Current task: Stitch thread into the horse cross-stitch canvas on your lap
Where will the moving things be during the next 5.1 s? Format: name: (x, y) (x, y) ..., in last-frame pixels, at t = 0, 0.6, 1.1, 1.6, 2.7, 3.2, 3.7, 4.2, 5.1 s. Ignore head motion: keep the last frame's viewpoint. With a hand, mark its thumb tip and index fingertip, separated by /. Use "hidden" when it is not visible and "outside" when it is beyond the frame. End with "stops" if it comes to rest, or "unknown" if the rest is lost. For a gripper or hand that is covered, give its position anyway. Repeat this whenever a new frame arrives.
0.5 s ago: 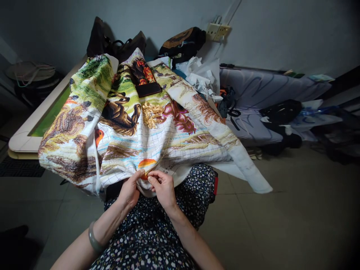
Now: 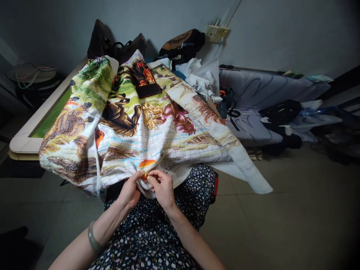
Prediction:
right hand: (148, 176)/(147, 176) (149, 175)/(146, 175) (150, 176)/(146, 174) (149, 176)/(146, 175) (150, 177)/(147, 176) (150, 177)/(147, 176) (149, 176)/(147, 176) (150, 176)/(147, 177) (150, 171)/(148, 167)

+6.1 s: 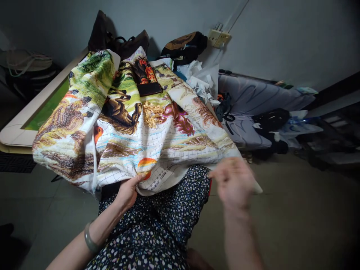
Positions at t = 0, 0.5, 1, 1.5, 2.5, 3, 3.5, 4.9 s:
needle with yellow thread: (207, 173) (149, 173) (148, 172) (146, 174) hidden hidden (173, 167) (244, 153)
left hand: (146, 172)/(142, 162) (146, 173)/(145, 170) (146, 173)/(144, 168) (143, 168)/(142, 165) (144, 169)/(140, 161) (144, 169)/(140, 161) stops
right hand: (217, 161)/(211, 162) (150, 175)/(144, 175) (150, 175)/(145, 175) (145, 177)/(145, 177) unknown

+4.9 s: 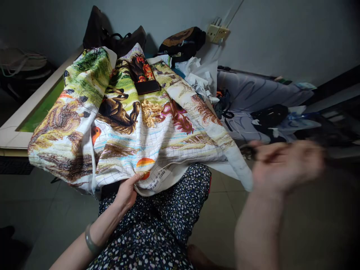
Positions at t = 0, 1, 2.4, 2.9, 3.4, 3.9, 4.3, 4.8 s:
needle with yellow thread: (245, 151) (148, 173) (145, 171) (218, 167) (222, 167) (147, 173) stops
right hand: (259, 144)/(263, 150) (150, 175)/(143, 175) (146, 171)/(148, 171) (253, 158)/(240, 162) (245, 158)/(250, 162) (150, 176)/(144, 175) (150, 175)/(143, 175) (147, 176)/(144, 178)

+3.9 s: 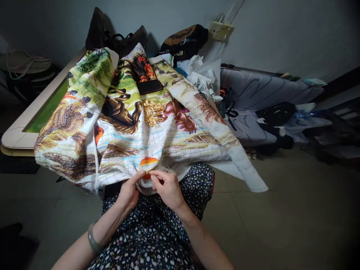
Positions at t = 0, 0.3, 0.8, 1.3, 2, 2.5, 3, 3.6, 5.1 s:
needle with yellow thread: (149, 173) (148, 172) (148, 173) (147, 174) (148, 167) (171, 171) (202, 175) (148, 173) (146, 174)
right hand: (153, 175)/(146, 175) (152, 175)/(145, 175) (149, 176)/(146, 178) (147, 176)/(145, 177) (148, 169)/(146, 169) unknown

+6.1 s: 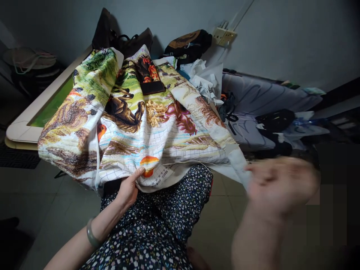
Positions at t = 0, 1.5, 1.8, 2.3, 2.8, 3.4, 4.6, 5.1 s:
needle with yellow thread: (242, 169) (146, 172) (146, 172) (158, 161) (153, 166) (147, 171) (145, 172) (175, 158)
left hand: (144, 167)/(140, 158) (145, 168)/(142, 164) (144, 167)/(143, 166) (143, 168)/(141, 161) (143, 168)/(139, 158) (144, 169)/(141, 161) (144, 167)/(143, 166) (143, 169)/(140, 159)
right hand: (244, 157)/(242, 164) (147, 175)/(145, 175) (145, 173)/(146, 175) (171, 159)/(167, 161) unknown

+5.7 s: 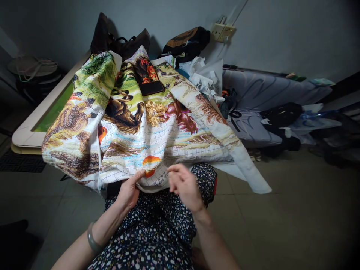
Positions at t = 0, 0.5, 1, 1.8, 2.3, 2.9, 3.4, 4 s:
needle with yellow thread: (167, 171) (148, 173) (147, 173) (146, 173) (167, 160) (181, 181) (148, 172) (148, 172)
left hand: (144, 169)/(141, 159) (145, 169)/(143, 162) (145, 169)/(143, 167) (144, 169)/(146, 170) (145, 170)/(142, 162) (145, 169)/(142, 159) (145, 169)/(143, 162) (145, 169)/(144, 167)
right hand: (176, 171)/(172, 171) (151, 176)/(146, 176) (149, 175)/(146, 177) (146, 173)/(148, 176) (189, 157)/(183, 157) (195, 165)/(194, 169) (152, 175)/(145, 174) (149, 174)/(147, 177)

